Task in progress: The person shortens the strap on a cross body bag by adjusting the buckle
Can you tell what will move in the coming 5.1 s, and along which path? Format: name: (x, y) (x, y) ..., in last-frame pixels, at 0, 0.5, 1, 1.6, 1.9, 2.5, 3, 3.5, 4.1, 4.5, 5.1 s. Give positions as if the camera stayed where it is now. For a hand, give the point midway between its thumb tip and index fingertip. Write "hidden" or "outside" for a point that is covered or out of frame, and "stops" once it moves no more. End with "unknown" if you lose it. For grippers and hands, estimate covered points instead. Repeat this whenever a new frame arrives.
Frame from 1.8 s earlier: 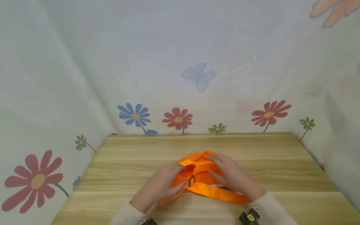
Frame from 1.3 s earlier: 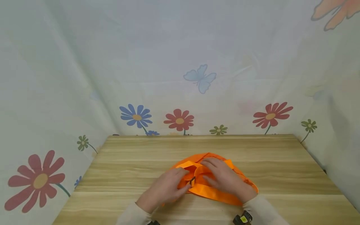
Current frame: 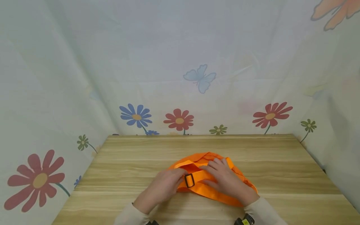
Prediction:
left hand: (183, 176) (183, 171) (188, 172) (186, 169) (185, 168) (186, 168) (182, 167) (183, 167) (185, 170) (181, 169) (181, 168)

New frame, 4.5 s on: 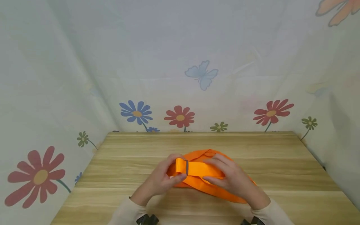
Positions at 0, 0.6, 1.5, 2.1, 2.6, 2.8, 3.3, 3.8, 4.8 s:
left hand: (183, 166) (182, 165) (184, 168) (183, 167) (184, 167) (185, 169) (188, 173) stops

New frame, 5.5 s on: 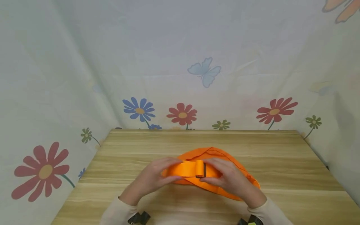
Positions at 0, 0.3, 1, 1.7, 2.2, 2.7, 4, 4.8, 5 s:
left hand: (178, 170) (170, 170) (161, 172) (189, 170) (186, 166) (186, 164) stops
right hand: (197, 170) (197, 170) (195, 172) (196, 170) (201, 168) (200, 168) (200, 166) stops

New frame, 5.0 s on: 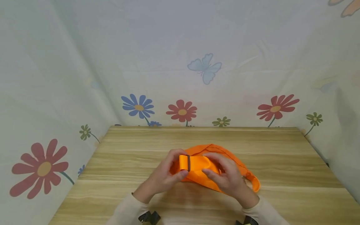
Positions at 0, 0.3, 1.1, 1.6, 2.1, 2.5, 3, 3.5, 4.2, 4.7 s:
left hand: (185, 161) (187, 162) (182, 163) (183, 166) (182, 166) (188, 168) (188, 169) (186, 168) (166, 167) (156, 169)
right hand: (198, 161) (194, 163) (194, 167) (191, 167) (192, 166) (191, 167) (192, 169) stops

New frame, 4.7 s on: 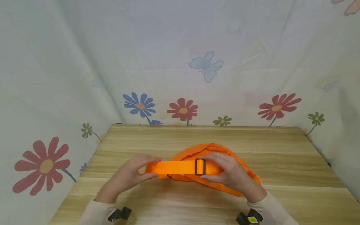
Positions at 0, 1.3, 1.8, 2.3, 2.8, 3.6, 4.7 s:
left hand: (157, 167) (189, 163) (190, 162) (184, 160) (182, 160) (188, 164) (181, 163)

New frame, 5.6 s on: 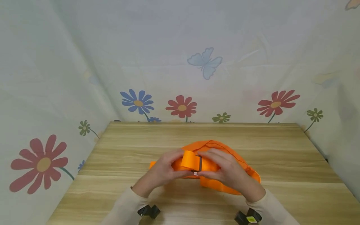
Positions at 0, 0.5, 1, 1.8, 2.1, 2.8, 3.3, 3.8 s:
left hand: (190, 164) (184, 164) (164, 166) (172, 165) (190, 164) (184, 159) (186, 160) (182, 156)
right hand: (193, 164) (196, 164) (197, 163) (193, 164) (193, 164) (201, 162) (198, 163) (200, 161)

